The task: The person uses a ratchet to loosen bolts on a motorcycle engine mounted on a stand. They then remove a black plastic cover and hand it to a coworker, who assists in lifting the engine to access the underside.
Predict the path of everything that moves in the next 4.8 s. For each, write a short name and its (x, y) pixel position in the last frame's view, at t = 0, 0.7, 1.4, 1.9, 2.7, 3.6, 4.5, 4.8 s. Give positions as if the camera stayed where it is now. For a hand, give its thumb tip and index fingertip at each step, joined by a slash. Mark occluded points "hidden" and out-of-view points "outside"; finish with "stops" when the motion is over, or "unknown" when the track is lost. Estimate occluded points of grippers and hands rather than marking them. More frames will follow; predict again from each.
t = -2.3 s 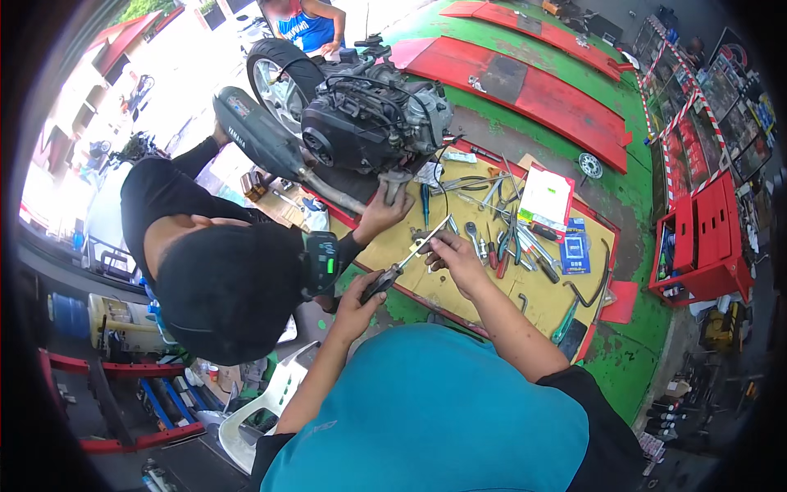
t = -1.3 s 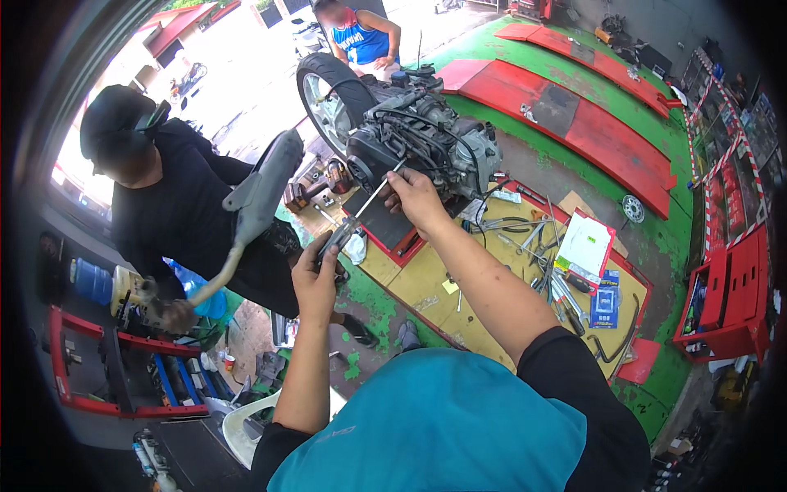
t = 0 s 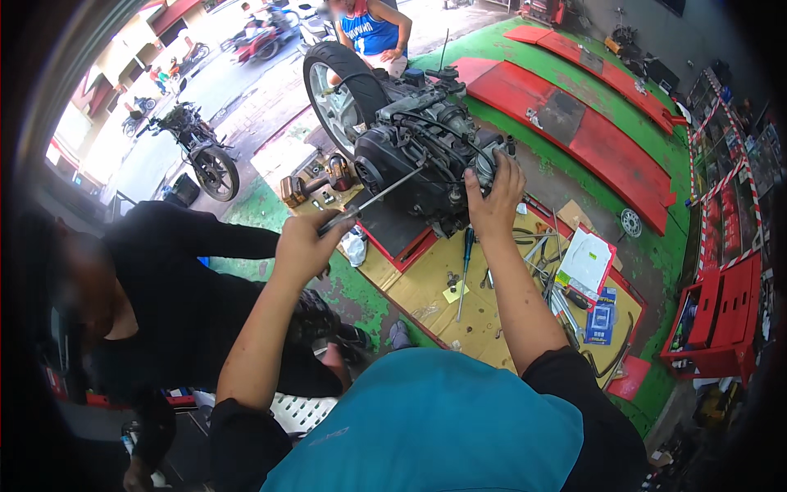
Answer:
long screwdriver with dark handle: (359, 209) (364, 216) (365, 209) (359, 211) (359, 214) (394, 233) (438, 202) (437, 203)
left hand: (350, 222)/(338, 219) (337, 216)/(348, 220) (327, 232)/(316, 214) (317, 236)/(305, 213) (311, 238)/(303, 221) (419, 167)/(411, 180) (414, 176)/(411, 167) (418, 183)/(419, 174)
right hand: (466, 173)/(498, 152) (394, 186)/(377, 187) (383, 193)/(376, 195) (378, 192)/(368, 193) (379, 185)/(374, 193) (390, 215)/(393, 221) (423, 178)/(417, 189) (431, 173)/(422, 192)

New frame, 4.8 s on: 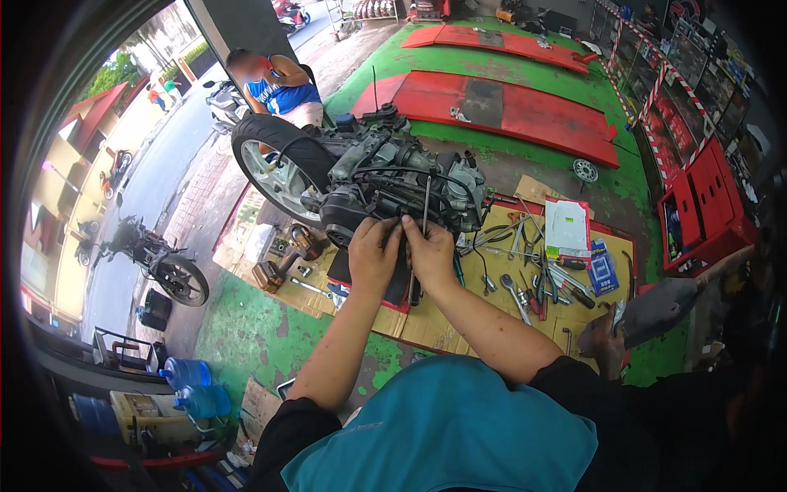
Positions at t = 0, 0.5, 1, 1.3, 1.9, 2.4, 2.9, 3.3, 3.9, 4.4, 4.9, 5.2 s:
long screwdriver with dark handle: (422, 241) (412, 247) (417, 246) (414, 246) (413, 247) (414, 284) (404, 288) (399, 289) (390, 294) (361, 287) stops
left hand: (397, 230)/(394, 221) (364, 238)/(370, 227) (381, 243)/(390, 233) (385, 228)/(385, 218) (402, 220)/(395, 219) (392, 222)/(389, 220) (379, 242)/(374, 230) (359, 319)/(347, 303) (365, 339)/(366, 329) (350, 340)/(326, 312) (336, 324)/(344, 315) (357, 335)/(344, 309)
right hand: (405, 216)/(403, 236) (405, 214)/(397, 233) (406, 215)/(396, 235) (405, 215)/(398, 239) (405, 217)/(393, 233) (411, 261)/(400, 264) (399, 252)/(389, 269) (397, 247)/(385, 267) (393, 250)/(381, 267) (374, 249)/(367, 258) (368, 252)/(370, 261) (372, 255)/(370, 265)

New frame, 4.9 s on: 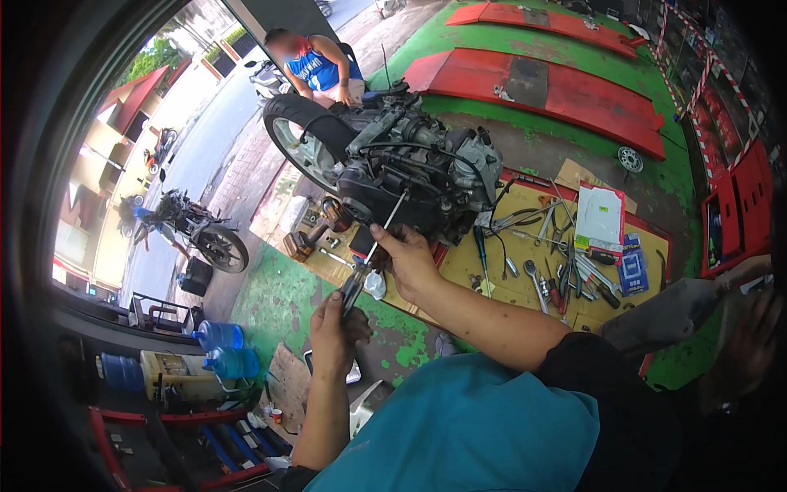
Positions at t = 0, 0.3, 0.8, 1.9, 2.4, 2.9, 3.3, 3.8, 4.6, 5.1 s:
left hand: (337, 293)/(349, 286) (358, 306)/(346, 279) (352, 308)/(316, 277) (341, 291)/(330, 275) (348, 292)/(338, 274) (347, 286)/(345, 275) (335, 278)/(354, 292) (352, 286)/(347, 263) (343, 299)/(339, 273) (342, 302)/(334, 268)
right hand: (375, 226)/(379, 235) (377, 230)/(377, 239) (381, 229)/(378, 235) (399, 195)/(396, 210) (405, 196)/(400, 213) (409, 195)/(399, 207) (409, 197)/(402, 210) (406, 202)/(402, 215) (389, 213)/(380, 218) (384, 214)/(372, 220)

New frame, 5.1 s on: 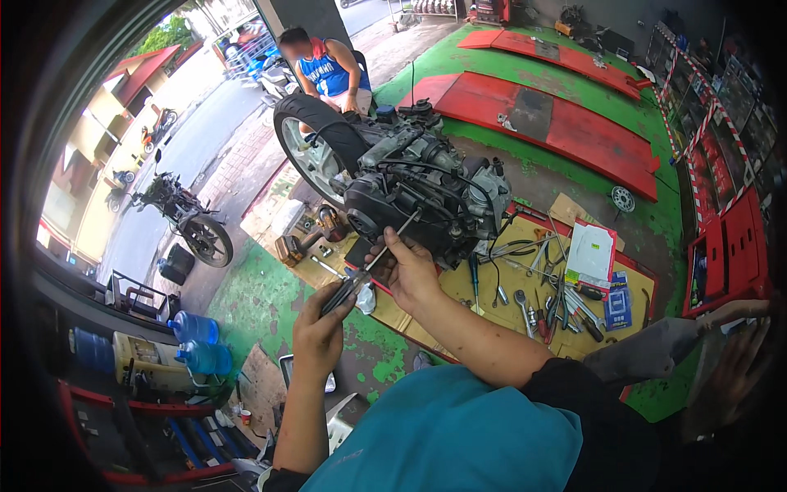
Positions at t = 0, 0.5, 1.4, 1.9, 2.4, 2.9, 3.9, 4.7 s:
long screwdriver with dark handle: (369, 267) (377, 268) (382, 272) (407, 285) (394, 270) (393, 270) (396, 273) (382, 276)
left hand: (340, 314)/(339, 280) (356, 321)/(360, 294) (329, 272)/(324, 230) (398, 211)/(426, 173) (411, 208)/(430, 179) (406, 211)/(431, 175) (409, 215)/(431, 178) (388, 217)/(400, 191)
right hand: (390, 231)/(377, 235) (391, 240)/(374, 247) (367, 287)/(346, 293) (363, 343)/(408, 311) (364, 309)/(389, 304) (365, 307)/(383, 305) (370, 298)/(391, 300) (355, 304)/(377, 306)

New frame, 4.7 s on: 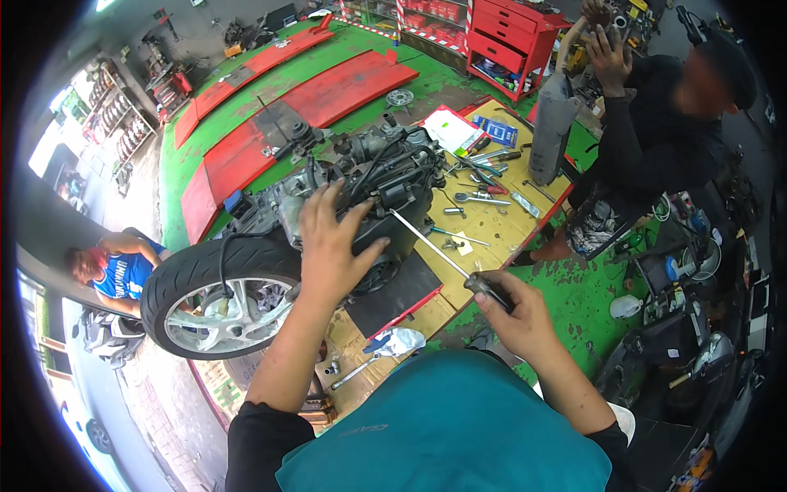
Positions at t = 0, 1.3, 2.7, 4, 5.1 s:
long screwdriver with dark handle: (451, 263) (432, 224) (423, 251) (432, 253) (433, 259)
left hand: (379, 241)/(366, 208) (382, 233)/(372, 217) (356, 212)/(327, 168) (403, 208)/(434, 200) (415, 222)/(432, 220)
right hand: (478, 297)/(478, 280) (480, 255)/(468, 227) (436, 286)/(433, 244) (449, 305)/(470, 281) (456, 322)/(469, 291)

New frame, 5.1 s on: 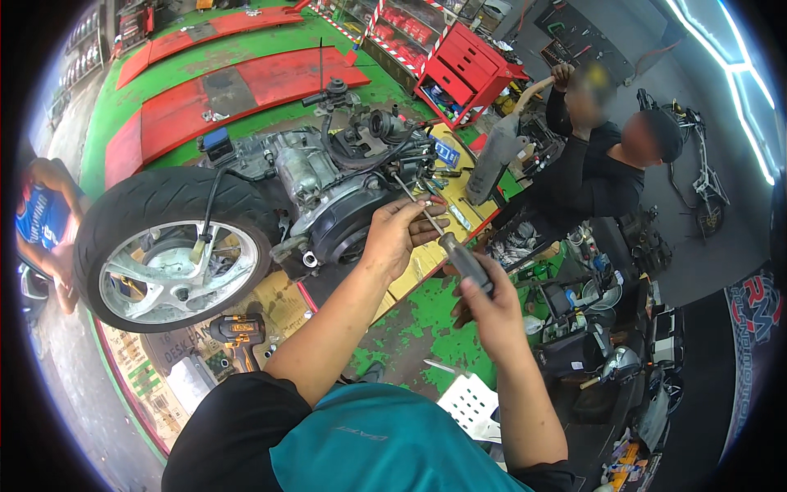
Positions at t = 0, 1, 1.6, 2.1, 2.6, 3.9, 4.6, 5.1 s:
long screwdriver with dark handle: (438, 229) (436, 228) (439, 234) (438, 231) (450, 234) (439, 268) (408, 268) (387, 265)
left hand: (425, 196)/(433, 199) (422, 189)/(424, 197) (403, 196)/(394, 196) (392, 198)/(384, 173) (413, 210)/(391, 179) (419, 250)/(397, 204) (402, 246)/(387, 201) (392, 237)/(377, 194)
right hand: (462, 280)/(465, 259) (473, 265)/(456, 256) (461, 269)/(460, 249) (459, 276)/(464, 249) (479, 286)/(484, 261) (465, 332)/(477, 303) (429, 325)/(434, 305) (406, 318)/(408, 296)

